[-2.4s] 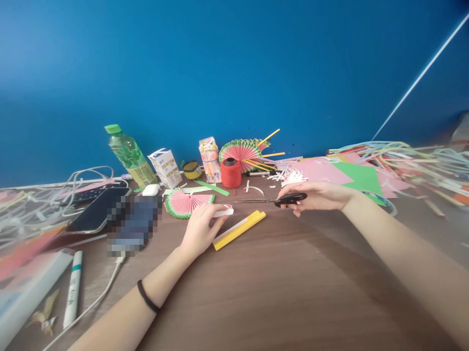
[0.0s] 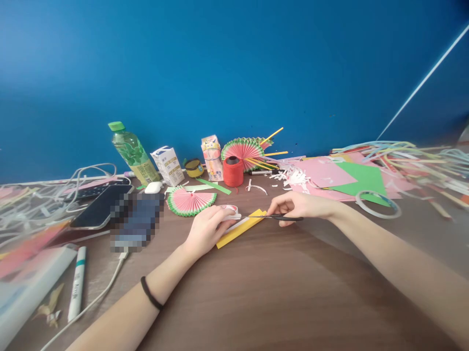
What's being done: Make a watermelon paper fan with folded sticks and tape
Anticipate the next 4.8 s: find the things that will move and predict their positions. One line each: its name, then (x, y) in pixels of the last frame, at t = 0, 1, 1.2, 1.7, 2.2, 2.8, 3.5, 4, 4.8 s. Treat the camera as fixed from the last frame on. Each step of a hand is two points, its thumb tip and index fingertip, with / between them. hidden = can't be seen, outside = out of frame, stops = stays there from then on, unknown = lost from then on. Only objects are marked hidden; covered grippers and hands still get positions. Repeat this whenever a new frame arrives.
black-handled scissors: (273, 216) (272, 216) (275, 215) (267, 213) (291, 185) (301, 189) stops
white double-sided tape roll: (229, 213) (228, 212) (227, 208) (224, 206) (227, 198) (236, 207) (238, 209) (240, 205) (238, 205)
folded yellow paper strip: (241, 228) (241, 229) (242, 229) (242, 229) (242, 229) (242, 229) (246, 235) stops
left hand: (233, 220)/(234, 216) (232, 221)/(234, 214) (228, 219)/(234, 212) (227, 215)/(231, 203) (230, 206)/(230, 197) (237, 208)/(230, 214) (241, 204)/(237, 215) (251, 215)/(244, 209) (245, 208)/(241, 204)
right hand: (278, 224)/(270, 219) (276, 225)/(271, 219) (276, 223)/(271, 217) (275, 223)/(266, 213) (291, 190)/(292, 184) (267, 202)/(253, 191) (258, 221)/(240, 211) (257, 218)/(252, 224) (254, 228)/(252, 235)

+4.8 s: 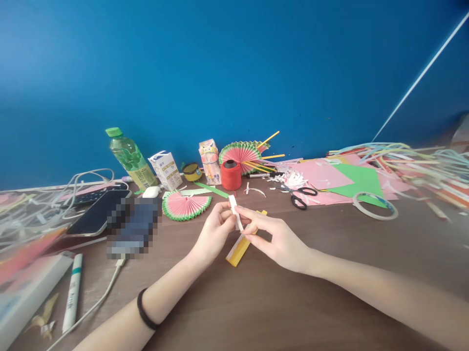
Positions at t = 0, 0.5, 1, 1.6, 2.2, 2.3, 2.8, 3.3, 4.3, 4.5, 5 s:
white double-sided tape roll: (234, 211) (235, 207) (236, 208) (244, 213) (240, 210) (240, 210) (238, 211) (221, 212) (219, 216) stops
folded yellow paper strip: (242, 244) (242, 244) (242, 244) (242, 244) (242, 244) (242, 244) (242, 244) (246, 238) (243, 257) stops
left hand: (241, 213)/(238, 209) (242, 220)/(243, 205) (242, 220)/(247, 207) (238, 223)/(246, 206) (235, 222)/(244, 204) (236, 222)/(245, 205) (236, 222)/(245, 207) (228, 219)/(233, 212) (248, 237)/(253, 235) (250, 238)/(254, 236) (251, 239)/(255, 239)
right hand: (250, 234)/(248, 241) (250, 231)/(248, 238) (251, 237)/(247, 242) (258, 217)/(257, 221) (258, 212)/(260, 217) (258, 211)/(260, 216) (258, 211)/(263, 216) (259, 207)/(259, 199) (255, 222)/(260, 219) (254, 221)/(258, 219) (250, 219)/(258, 216)

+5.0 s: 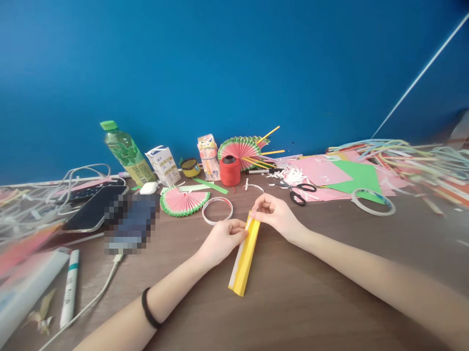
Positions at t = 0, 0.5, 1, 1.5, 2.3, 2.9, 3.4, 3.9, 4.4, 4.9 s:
left hand: (250, 234)/(254, 234) (249, 234)/(253, 235) (250, 235)/(255, 233) (251, 236)/(253, 234) (252, 232)/(253, 236) (250, 234)/(256, 228) (251, 235)/(256, 225) (251, 236)/(258, 228) (249, 233)/(248, 236) (247, 224)/(245, 231)
right hand: (250, 215)/(257, 212) (250, 215)/(257, 213) (249, 214)/(256, 212) (251, 215)/(256, 213) (251, 218)/(255, 216) (252, 214)/(254, 215) (253, 212)/(254, 215) (251, 213)/(253, 214) (251, 213)/(251, 200) (253, 214)/(251, 217)

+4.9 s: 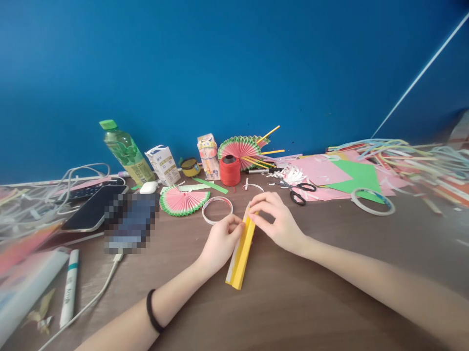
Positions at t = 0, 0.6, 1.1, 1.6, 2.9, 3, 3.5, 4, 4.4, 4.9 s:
left hand: (247, 224)/(245, 230) (246, 228)/(246, 231) (245, 230)/(248, 232) (247, 230)/(249, 232) (249, 229)/(249, 230) (249, 228)/(249, 229) (248, 226)/(247, 227) (247, 227)/(250, 215) (247, 230)/(249, 211) (250, 229)/(253, 213)
right hand: (253, 214)/(251, 216) (250, 219)/(248, 227) (251, 222)/(251, 230) (253, 221)/(252, 227) (257, 210)/(251, 213) (257, 209)/(252, 211) (258, 206)/(250, 210) (258, 207)/(246, 210) stops

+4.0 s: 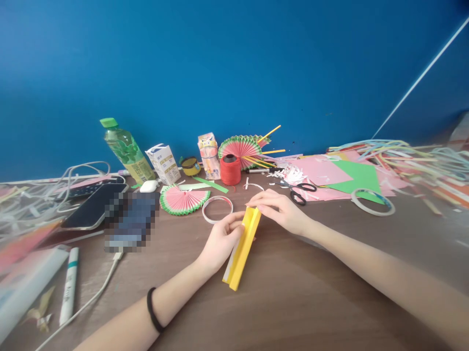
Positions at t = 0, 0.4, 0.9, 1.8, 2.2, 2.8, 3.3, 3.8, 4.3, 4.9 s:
folded yellow paper strip: (243, 247) (244, 251) (242, 253) (245, 240) (246, 234) (249, 233) (250, 234) (249, 233) (248, 219) (249, 219)
white tape backing strip: hidden hidden hidden hidden hidden hidden hidden hidden (232, 208) (201, 187)
left hand: (248, 227)/(250, 215) (248, 229)/(250, 211) (251, 229)/(254, 212) (252, 224)/(250, 231) (242, 229)/(243, 234) (244, 226)/(244, 232) (243, 228)/(245, 234) (242, 228)/(244, 234) (225, 207)/(226, 213) (192, 183)/(192, 187)
right hand: (259, 206)/(247, 209) (259, 211)/(246, 210) (259, 215)/(247, 212) (258, 204)/(254, 211) (254, 228)/(251, 234) (254, 226)/(250, 233) (254, 227)/(251, 236) (254, 227)/(251, 234) (260, 217)/(258, 222) (270, 221)/(262, 222)

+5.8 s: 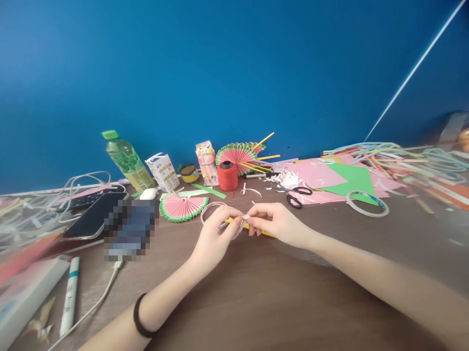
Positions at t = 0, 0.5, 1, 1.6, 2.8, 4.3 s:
white double-sided tape roll: (213, 212) (213, 212) (213, 212) (212, 212) (250, 192) (251, 193)
folded yellow paper strip: (252, 227) (250, 222) (267, 239) (277, 250) (250, 222) (238, 222)
white tape backing strip: (244, 220) (294, 177) hidden hidden hidden hidden
left hand: (240, 219)/(244, 224) (226, 226)/(231, 221) (241, 241)/(246, 238) (249, 249)/(253, 248) (225, 227)/(229, 226) (225, 233)/(226, 237)
right hand: (247, 222)/(246, 228) (298, 177)/(292, 181) (274, 195)/(259, 192) (250, 229)/(225, 218) (259, 198)/(257, 200) (253, 229)/(256, 229)

